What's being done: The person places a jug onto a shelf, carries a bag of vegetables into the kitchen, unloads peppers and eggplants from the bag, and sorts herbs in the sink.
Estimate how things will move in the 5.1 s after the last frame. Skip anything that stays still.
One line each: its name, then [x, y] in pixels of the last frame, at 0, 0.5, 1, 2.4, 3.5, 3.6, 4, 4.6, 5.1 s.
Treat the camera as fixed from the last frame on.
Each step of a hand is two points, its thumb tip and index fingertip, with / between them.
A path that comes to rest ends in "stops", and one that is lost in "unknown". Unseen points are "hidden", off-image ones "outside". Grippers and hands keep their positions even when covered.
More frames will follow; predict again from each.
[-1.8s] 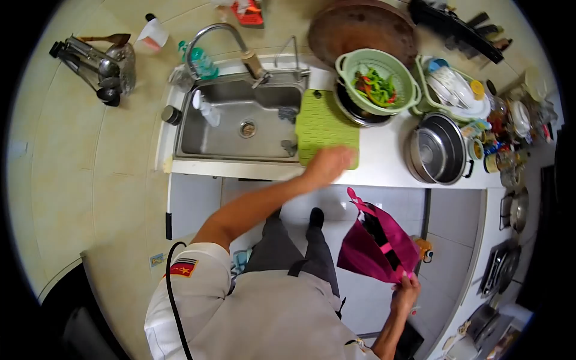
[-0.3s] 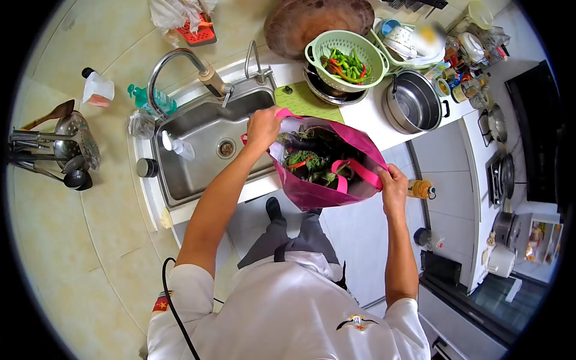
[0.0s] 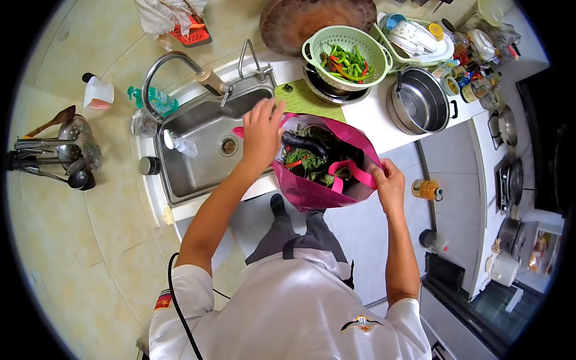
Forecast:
pink tote bag: [322, 162] [323, 162] [325, 162] [325, 173] [324, 176] [324, 177] [324, 179] [327, 184] [331, 188]
curved dark purple eggplant: [306, 143] [310, 136] [274, 131] [328, 121] stops
leafy green herb sprigs: [304, 161] [310, 163] [311, 154] [314, 161] [312, 164] [313, 164] [318, 163] [319, 162] [318, 175]
long red-orange chili pepper: [293, 164] [302, 163] [302, 163] [306, 170] [303, 173] [304, 174] hidden hidden hidden
short red pepper: hidden hidden hidden [303, 148] [299, 152] [299, 152] [304, 157] stops
left hand: [285, 128]/[284, 110] [291, 147]/[300, 130] [251, 155]/[254, 128] [306, 133]/[305, 134] [346, 248]/[351, 242] [345, 250]/[350, 244] [332, 204]/[331, 195] [342, 184]/[345, 177] [345, 192]/[350, 187]
right hand: [373, 167]/[373, 165] [366, 164]/[370, 140] [368, 171]/[375, 146] [364, 194]/[363, 197] [368, 195]/[365, 195] [371, 194]/[368, 194] [367, 197]/[366, 198] [376, 198]/[369, 200] [380, 205]/[373, 206]

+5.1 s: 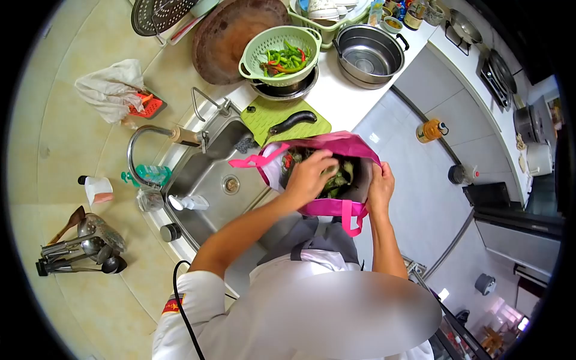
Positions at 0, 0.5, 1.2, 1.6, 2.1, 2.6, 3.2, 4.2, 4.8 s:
pair of long green and purple eggplants: hidden [262, 140] [290, 125] [292, 140] stops
pair of mottled purple eggplants: hidden hidden hidden hidden hidden hidden [301, 171] [295, 125] [291, 120]
leafy green herb sprigs: [305, 167] [309, 178] [313, 170] [312, 173] [310, 174] [301, 171] [319, 179] [313, 177] [314, 182]
left hand: [332, 169]/[334, 162] [209, 121]/[217, 115] [264, 115]/[262, 113] [270, 140]/[267, 140] [255, 139]/[254, 134] [340, 184]/[345, 178] [278, 181]/[280, 169] [277, 136]/[269, 124] [332, 187]/[341, 182]
right hand: [375, 164]/[369, 168] [374, 174]/[369, 180] [373, 167]/[369, 171] [371, 161]/[366, 164] [368, 158]/[363, 160] [366, 159]/[361, 161] [367, 161]/[362, 163] [367, 159]/[361, 159] [364, 157]/[359, 157]

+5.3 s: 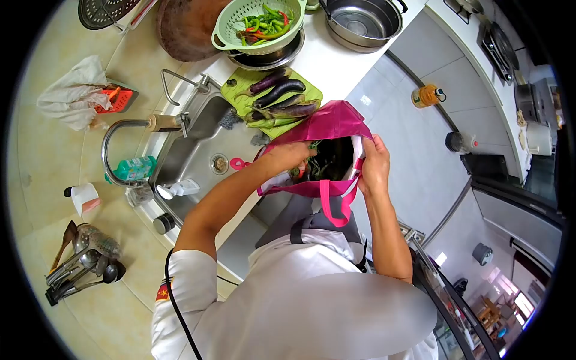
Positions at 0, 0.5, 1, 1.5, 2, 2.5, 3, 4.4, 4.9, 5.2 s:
pink tote bag: [320, 151] [320, 149] [308, 151] [309, 150] [299, 150] [296, 150] [307, 150] [283, 163] [289, 156] [290, 155]
leafy green herb sprigs: [308, 162] [299, 158] [288, 156] [298, 149] [277, 142] [259, 138] [295, 138] [199, 167] [227, 166] [231, 174]
long red-orange chili pepper: hidden [304, 166] [298, 154] [312, 145] [333, 150] [333, 142] [326, 145] [322, 140] [331, 140] [325, 140]
left hand: [301, 164]/[315, 155] [289, 155]/[291, 149] [284, 139]/[284, 134] [299, 126]/[301, 120] [267, 126]/[270, 121] [251, 125]/[254, 120] [290, 120]/[294, 113] [191, 164]/[192, 159] [221, 170]/[220, 164] [276, 160]/[269, 142]
right hand: [365, 136]/[358, 136] [362, 131]/[355, 130] [331, 145]/[324, 139] [318, 149]/[321, 148] [329, 137]/[330, 153] [320, 148]/[327, 148] [310, 151]/[308, 142] [317, 144]/[320, 147] stops

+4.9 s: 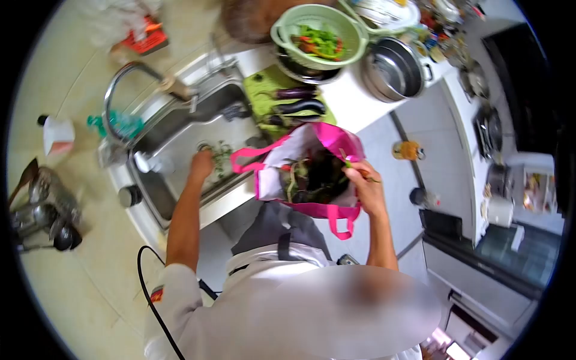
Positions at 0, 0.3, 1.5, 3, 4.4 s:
pink tote bag: [312, 171] [315, 171] [319, 177] [366, 198] [345, 192]
long red-orange chili pepper: [354, 169] [347, 167] [317, 44] [306, 39] [306, 39]
handful of green and purple eggplants: hidden hidden [303, 177] [318, 168] [304, 104]
left hand: [212, 159]/[213, 153] [308, 172]/[305, 153] [329, 52]/[315, 43] [308, 175]/[321, 155] [296, 117]/[296, 91]
right hand: [349, 170]/[346, 171] [346, 170]/[343, 172] [361, 175]/[358, 169] [385, 199]/[386, 200] [382, 197]/[383, 198]

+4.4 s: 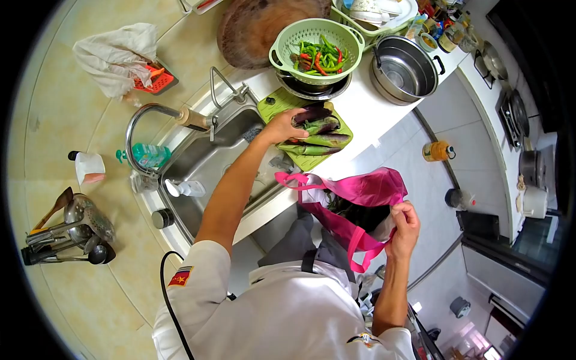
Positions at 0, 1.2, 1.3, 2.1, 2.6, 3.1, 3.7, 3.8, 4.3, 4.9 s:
pink tote bag: [354, 207] [357, 209] [358, 210] [359, 211] [362, 213] [361, 214] [378, 212] [378, 211] [391, 219] [396, 211]
short red pepper: hidden [289, 132] [289, 132] [289, 132] [276, 135] [299, 55] stops
left hand: [306, 136]/[303, 110] [269, 110]/[272, 115] [265, 110]/[271, 118] [277, 141]/[274, 139] [270, 132]/[266, 135] [284, 59]/[280, 53] [354, 204]/[361, 177] [360, 191]/[366, 179] [386, 184]/[384, 179] [381, 193]/[377, 188]
right hand: [393, 209]/[395, 211] [399, 214]/[401, 212] [399, 215]/[401, 213] [403, 214]/[404, 215] [403, 215]/[405, 215] [404, 218]/[405, 218] [406, 221]/[409, 219] [411, 223]/[414, 219] [424, 220]/[429, 210] [418, 216]/[421, 209]

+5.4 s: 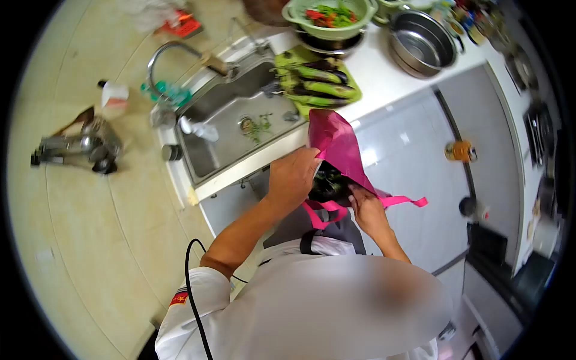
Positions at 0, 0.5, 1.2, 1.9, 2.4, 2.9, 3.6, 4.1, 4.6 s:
pink tote bag: [337, 164] [201, 162] [200, 184] [208, 178] [187, 189] [189, 183] [199, 178] [199, 177] [189, 178]
tangled bunch of herb stems: [290, 180] [213, 183] [209, 194] [237, 180] [200, 190] [153, 150] [209, 94] [247, 126] [241, 128]
left hand: [315, 158]/[316, 150] [140, 175]/[141, 173] [170, 207]/[163, 205] [176, 205]/[169, 203] [173, 202]/[169, 200] [172, 198]/[170, 196] [170, 198]/[170, 195] stops
right hand: [353, 200]/[351, 187] [259, 179]/[256, 148] [246, 178]/[233, 161] [244, 164]/[247, 161] [209, 166]/[211, 166] [178, 119]/[180, 117] [231, 77]/[231, 76] [253, 116]/[251, 116] [257, 101]/[250, 92]

